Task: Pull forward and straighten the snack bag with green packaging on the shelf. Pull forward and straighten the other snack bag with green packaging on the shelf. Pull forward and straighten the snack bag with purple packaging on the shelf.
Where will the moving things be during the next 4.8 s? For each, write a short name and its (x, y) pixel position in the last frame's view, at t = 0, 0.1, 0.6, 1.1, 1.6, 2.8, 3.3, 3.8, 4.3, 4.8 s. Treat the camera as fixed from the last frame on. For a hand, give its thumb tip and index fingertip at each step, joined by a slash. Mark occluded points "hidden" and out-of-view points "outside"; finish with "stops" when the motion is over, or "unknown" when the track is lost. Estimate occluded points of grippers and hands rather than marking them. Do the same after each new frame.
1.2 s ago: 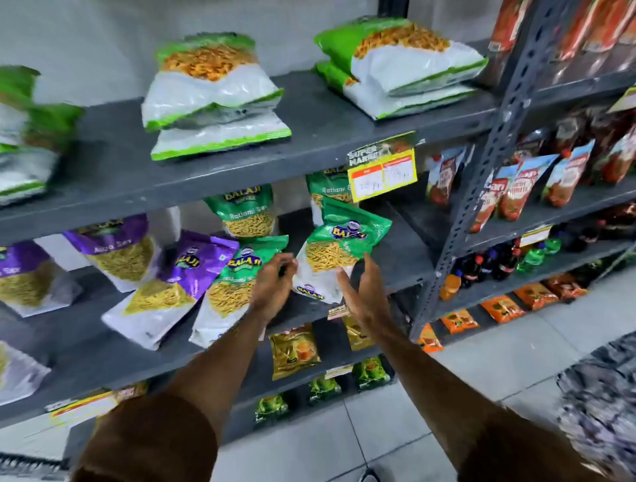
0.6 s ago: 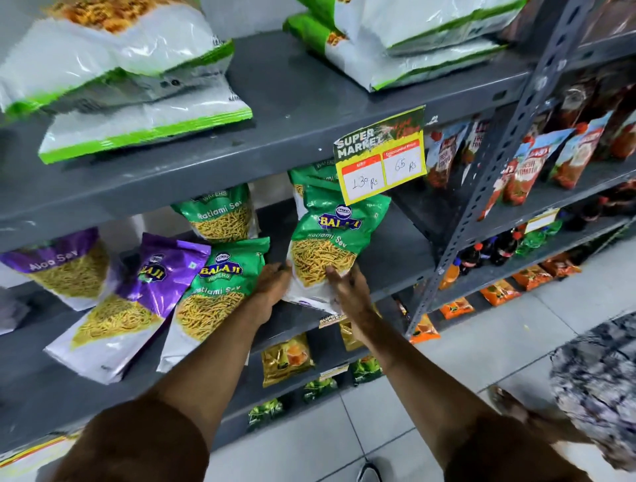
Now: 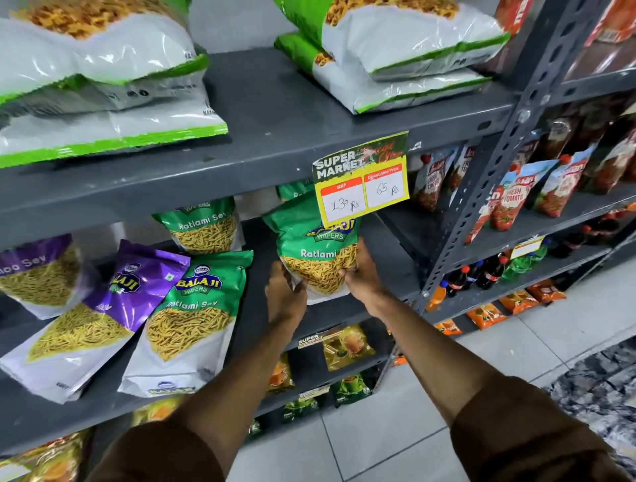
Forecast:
green Balaji Ratlami Sev bag: (189, 320) (189, 320) (189, 320) (208, 322) (165, 343) (208, 283) (198, 280) stops
purple Balaji Aloo Sev bag: (95, 320) (95, 320) (95, 320) (95, 320) (95, 320) (95, 320) (113, 317) (32, 380) outside (50, 333)
left hand: (304, 281)/(294, 268) (307, 281)/(298, 268) (231, 295)/(216, 278) (157, 347)/(166, 360) (93, 450)/(112, 427) (183, 332)/(175, 302) (69, 320)/(77, 322) outside outside (2, 386)/outside
right hand: (348, 278)/(345, 244) (349, 276)/(348, 243) (315, 300)/(325, 286) (209, 344)/(225, 344) (181, 421)/(202, 376) (229, 318)/(259, 284) (93, 341)/(119, 336) (38, 459)/(63, 395) (11, 453)/(8, 387) (64, 376)/(68, 329)

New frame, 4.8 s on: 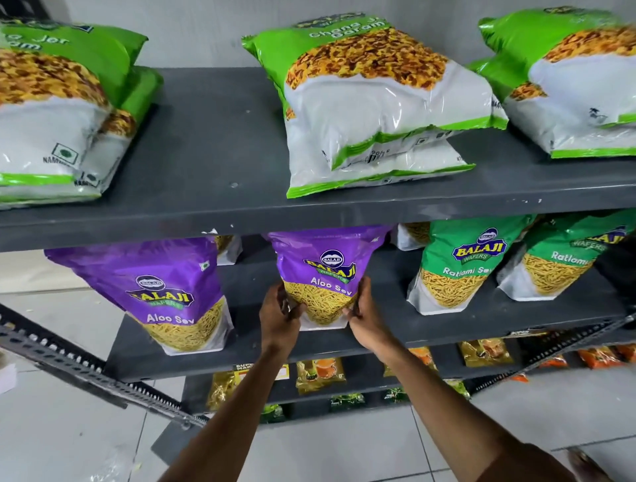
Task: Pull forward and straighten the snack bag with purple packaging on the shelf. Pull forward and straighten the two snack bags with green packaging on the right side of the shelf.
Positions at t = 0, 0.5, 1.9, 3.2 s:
purple Balaji Aloo Sev bag: (324, 276) (324, 277) (286, 272) (286, 272)
left hand: (304, 308)/(290, 285) (308, 324)/(288, 292) (413, 330)/(394, 305) (533, 284)/(502, 267)
right hand: (344, 312)/(349, 277) (343, 324)/(360, 285) (455, 311)/(474, 290) (572, 281)/(571, 264)

